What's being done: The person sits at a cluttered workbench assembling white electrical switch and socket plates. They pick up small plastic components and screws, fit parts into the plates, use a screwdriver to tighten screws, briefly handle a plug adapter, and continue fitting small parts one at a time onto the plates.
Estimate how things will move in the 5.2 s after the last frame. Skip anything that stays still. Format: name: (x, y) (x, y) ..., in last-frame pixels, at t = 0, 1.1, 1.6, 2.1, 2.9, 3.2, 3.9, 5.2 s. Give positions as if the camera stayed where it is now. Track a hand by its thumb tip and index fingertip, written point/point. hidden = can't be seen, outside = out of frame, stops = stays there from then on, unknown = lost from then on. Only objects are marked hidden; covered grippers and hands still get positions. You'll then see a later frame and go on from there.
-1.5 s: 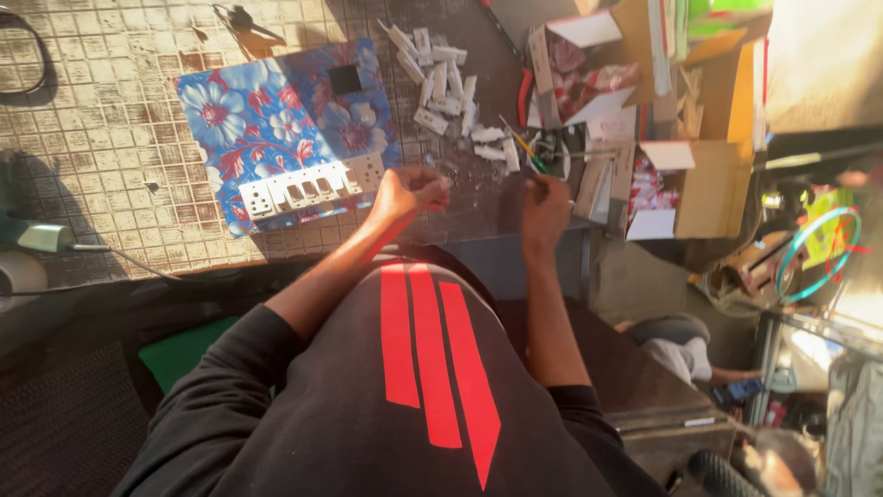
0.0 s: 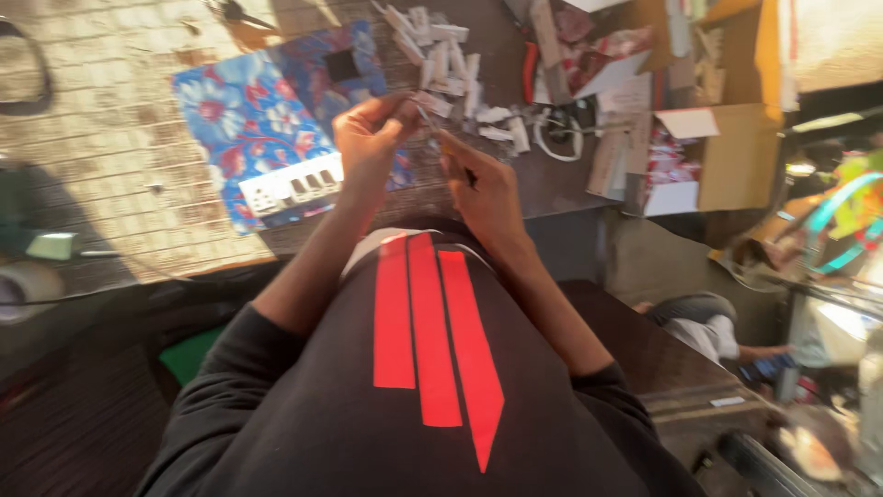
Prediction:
green and yellow screwdriver: (444, 144) (461, 160) (493, 154) (488, 160) (532, 129) stops
left hand: (410, 108)/(414, 95) (438, 144)/(438, 146) (452, 132)/(448, 108) (464, 140)/(460, 127) (385, 285)/(381, 281) (367, 357)/(379, 352) (421, 425)/(408, 424) (398, 405)/(392, 404)
right hand: (443, 163)/(438, 131) (445, 160)/(447, 156) (466, 145)/(462, 141) (461, 137)/(457, 150) (513, 163)/(514, 182) (429, 316)/(433, 302) (348, 226)/(359, 213) (456, 358)/(460, 354)

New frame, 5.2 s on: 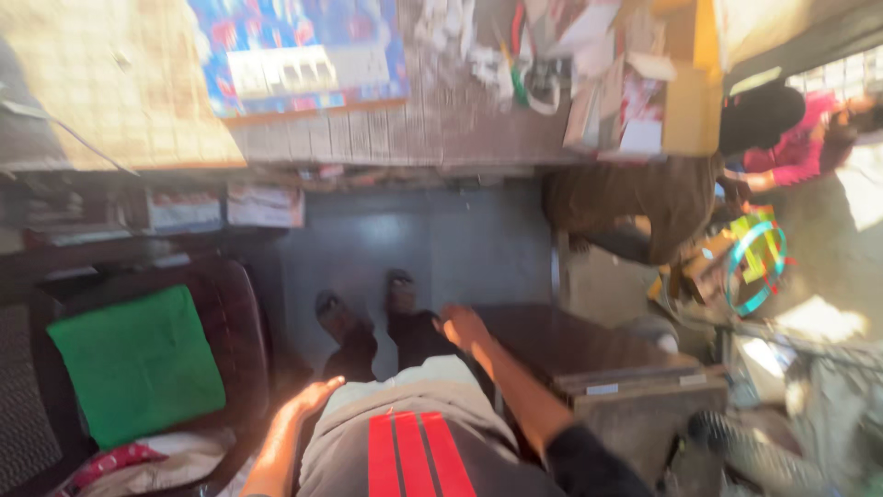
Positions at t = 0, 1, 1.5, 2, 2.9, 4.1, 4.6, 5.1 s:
left hand: (359, 369)/(348, 379) (379, 262)/(367, 271) (347, 367)/(345, 360) (359, 395)/(364, 387) (328, 317)/(322, 307) (300, 91)/(303, 86) (334, 56)/(345, 57) (333, 57)/(352, 41)
right hand: (428, 315)/(432, 315) (510, 287)/(506, 284) (531, 341)/(532, 342) (535, 363)/(535, 360) (498, 318)/(489, 313) (451, 69)/(457, 70) (343, 60)/(343, 48) (348, 73)/(344, 59)

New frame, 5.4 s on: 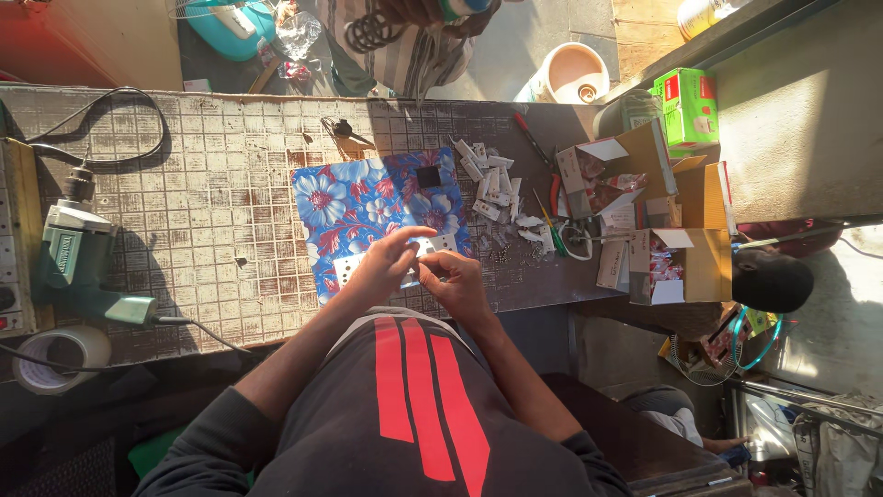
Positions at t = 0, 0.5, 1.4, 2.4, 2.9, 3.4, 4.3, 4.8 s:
left hand: (416, 251)/(432, 238) (362, 197)/(403, 184) (394, 266)/(396, 250) (426, 280)/(417, 237) (423, 278)/(415, 248) (418, 279)/(409, 248) (426, 271)/(414, 242) (418, 258)/(419, 268)
right hand: (422, 271)/(421, 262) (408, 259)/(408, 261) (402, 272)/(406, 269) (433, 247)/(435, 238) (430, 251)/(431, 243) (411, 242)/(417, 237) (473, 244)/(479, 242) (423, 266)/(422, 262)

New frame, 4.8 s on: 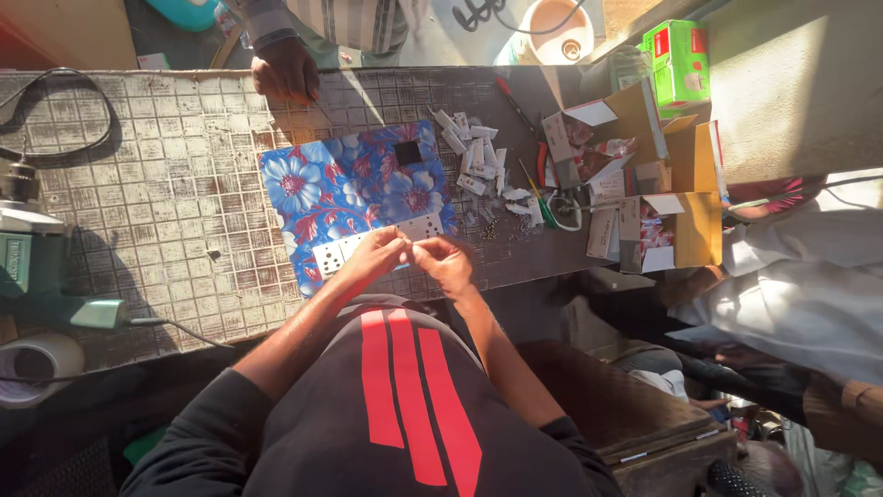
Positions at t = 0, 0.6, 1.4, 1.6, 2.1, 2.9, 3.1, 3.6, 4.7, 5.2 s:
left hand: (407, 240)/(409, 250) (355, 189)/(395, 191) (411, 232)/(410, 210) (405, 232)/(407, 215) (413, 238)/(406, 228) (409, 258)/(404, 223) (411, 255)/(401, 225) (410, 254)/(399, 227) (410, 247)/(395, 211) (290, 202)/(261, 203)
right hand: (413, 248)/(411, 244) (394, 249)/(396, 248) (414, 229)/(419, 228) (434, 233)/(437, 234) (421, 253)/(427, 258) (425, 243)/(445, 227) (423, 241)/(439, 234) (421, 240)/(440, 228) (417, 249)/(437, 211) (410, 246)/(452, 205)

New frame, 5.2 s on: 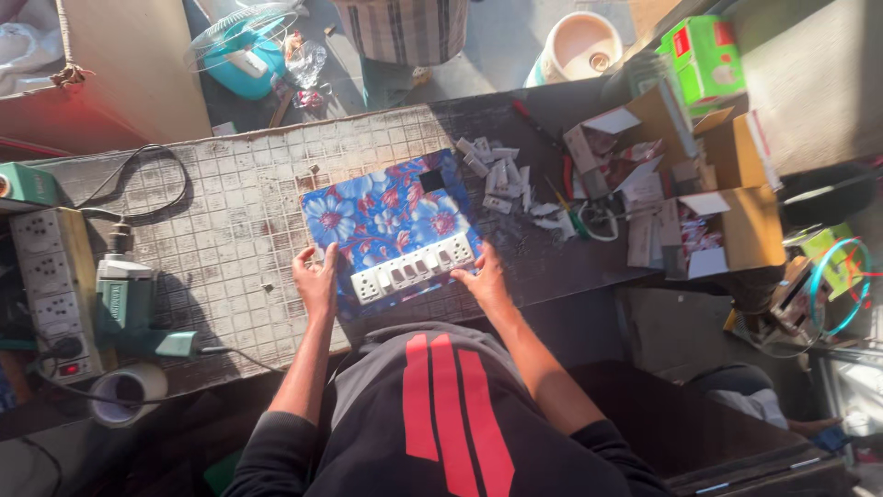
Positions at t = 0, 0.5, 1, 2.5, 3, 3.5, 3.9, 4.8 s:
blue floral switchboard with white switches: (392, 231) (400, 239) (424, 254) (430, 241) stops
left hand: (333, 238)/(309, 241) (346, 273)/(330, 280) (384, 298)/(373, 316) (527, 238)/(522, 233) (518, 226)/(518, 221) (462, 205)/(491, 187) (498, 238)/(489, 219) (472, 240)/(478, 231)
right hand: (445, 269)/(483, 226) (468, 248)/(478, 203) (550, 240)/(545, 230) (531, 247)/(529, 241) (519, 241)/(521, 237) (509, 237)/(511, 237) (506, 238)/(511, 236) (504, 228)/(505, 224)

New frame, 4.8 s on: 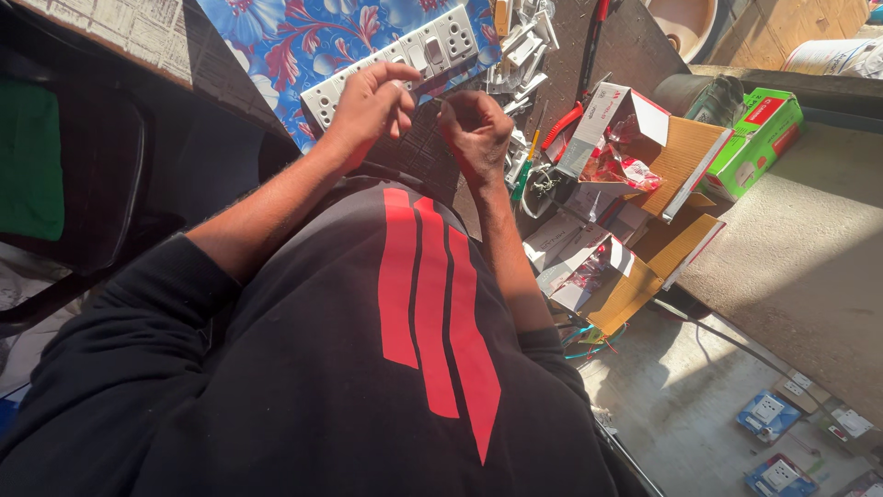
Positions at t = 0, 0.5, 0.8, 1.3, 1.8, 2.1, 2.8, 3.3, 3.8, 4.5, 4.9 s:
left hand: (401, 84)/(416, 82) (414, 81)/(397, 36) (417, 84)/(400, 41) unknown
right hand: (444, 107)/(448, 104) (435, 87)/(443, 74) (432, 82)/(438, 75) (442, 103)/(431, 77) (460, 149)/(465, 138) (478, 120)/(484, 115) (436, 136)/(435, 131) (379, 131)/(388, 134) (422, 125)/(428, 126) (410, 58)/(415, 57) (376, 29)/(394, 12)

